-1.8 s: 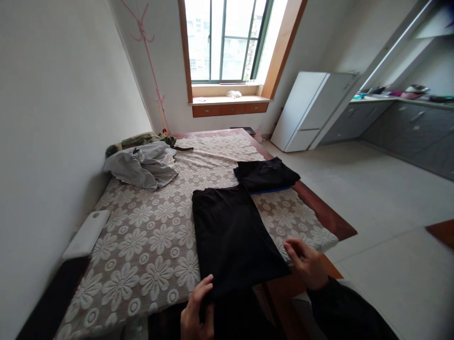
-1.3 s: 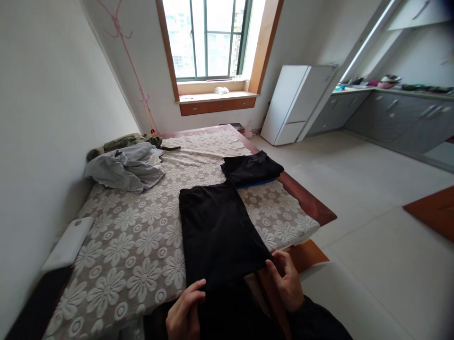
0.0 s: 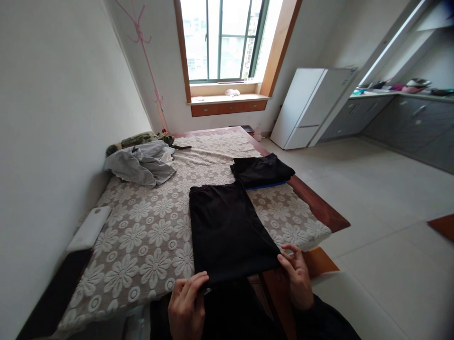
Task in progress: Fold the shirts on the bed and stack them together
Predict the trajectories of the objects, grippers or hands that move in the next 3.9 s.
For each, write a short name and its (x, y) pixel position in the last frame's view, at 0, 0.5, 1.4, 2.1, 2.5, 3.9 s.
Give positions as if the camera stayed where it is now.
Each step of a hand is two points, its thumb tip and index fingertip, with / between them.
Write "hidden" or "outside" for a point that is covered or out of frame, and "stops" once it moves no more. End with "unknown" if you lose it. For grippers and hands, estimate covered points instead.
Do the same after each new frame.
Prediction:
black garment: (230, 232) (238, 253) (225, 219) (224, 219) (224, 217) (218, 223)
left hand: (200, 286)/(208, 277) (201, 291)/(221, 271) (194, 220)/(197, 220) (201, 220)/(201, 210) (218, 224)/(216, 207) (200, 225)/(195, 209)
right hand: (278, 253)/(281, 246) (300, 274)/(289, 253) (245, 202)/(243, 197) (240, 203)/(239, 197) (221, 219)/(216, 205) (224, 209)/(225, 195)

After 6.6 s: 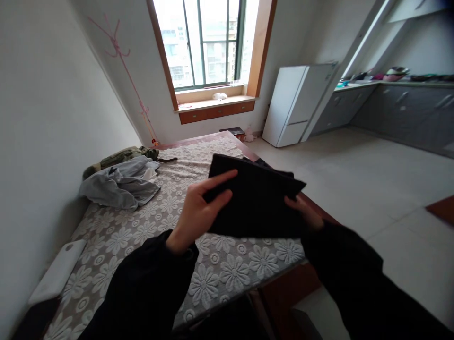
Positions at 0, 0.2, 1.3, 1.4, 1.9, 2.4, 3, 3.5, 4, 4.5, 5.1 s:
black garment: (255, 198) (250, 165) (247, 177) (247, 177) (249, 177) (244, 180) stops
left hand: (232, 193)/(235, 173) (230, 167)/(227, 157) (231, 178)/(223, 168) (231, 178)/(223, 168) (235, 181)/(225, 168) (226, 176)/(218, 169) (231, 188)/(237, 178) (231, 189)/(235, 176) (232, 186)/(221, 172) (229, 185)/(230, 173) (231, 184)/(234, 178)
right hand: (278, 194)/(270, 190) (265, 154)/(266, 153) (259, 167)/(264, 164) (260, 167)/(269, 161) (228, 166)/(234, 162) (230, 166)/(237, 162) (231, 167)/(236, 164) (239, 165)/(243, 165) stops

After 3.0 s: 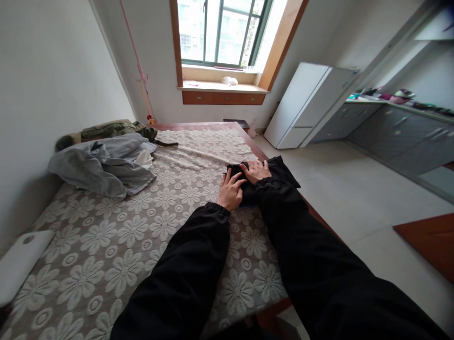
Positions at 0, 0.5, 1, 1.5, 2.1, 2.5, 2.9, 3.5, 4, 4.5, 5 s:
black garment: (255, 180) (253, 181) (253, 180) (251, 181) (251, 181) (251, 181) (251, 180) (252, 181) (260, 175) (264, 175) (255, 179)
left hand: (240, 190)/(248, 180) (240, 192)/(246, 177) (242, 188)/(230, 170) (238, 186)/(241, 173) (241, 186)/(244, 180) (238, 186)/(244, 180) (236, 181)/(229, 173) (236, 183)/(232, 188) stops
right hand: (241, 165)/(246, 162) (250, 164)/(253, 165) (250, 165)/(252, 166) (251, 164)/(253, 165) (253, 163)/(254, 165) (253, 163)/(253, 165) (253, 163)/(254, 165) (252, 164)/(253, 163) (238, 171)/(233, 163) (241, 181)/(239, 183) (260, 175)/(259, 174)

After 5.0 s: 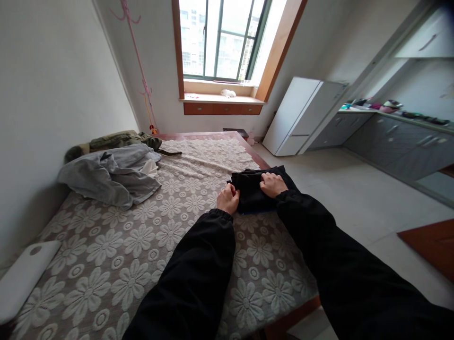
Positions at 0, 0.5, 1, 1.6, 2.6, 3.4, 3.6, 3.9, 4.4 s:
right hand: (262, 182)/(261, 182) (262, 180)/(263, 183) (266, 175)/(266, 180) (269, 173)/(270, 172) (263, 169)/(267, 170) (266, 170)/(268, 171) (266, 170)/(268, 171) (266, 169)/(268, 170) (269, 170)/(271, 167)

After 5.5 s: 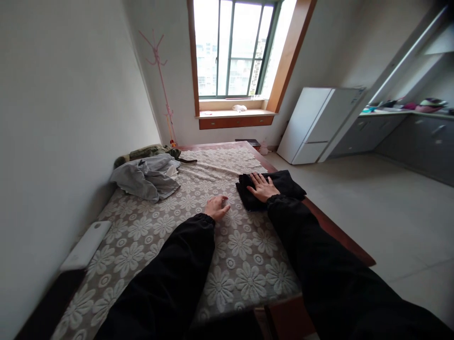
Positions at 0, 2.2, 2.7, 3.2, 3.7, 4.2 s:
gray shirt: (146, 178) (184, 261) (187, 275) (190, 289) (189, 285) (157, 304)
left hand: (229, 207)/(228, 200) (176, 307)/(173, 312) unknown

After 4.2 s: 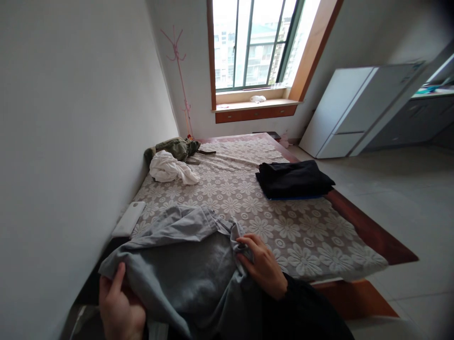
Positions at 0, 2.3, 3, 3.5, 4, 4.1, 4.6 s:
gray shirt: (188, 269) (239, 260) (207, 210) (215, 241) (212, 239) (212, 238) (220, 234)
left hand: (124, 265)/(123, 255) (107, 195)/(111, 216) unknown

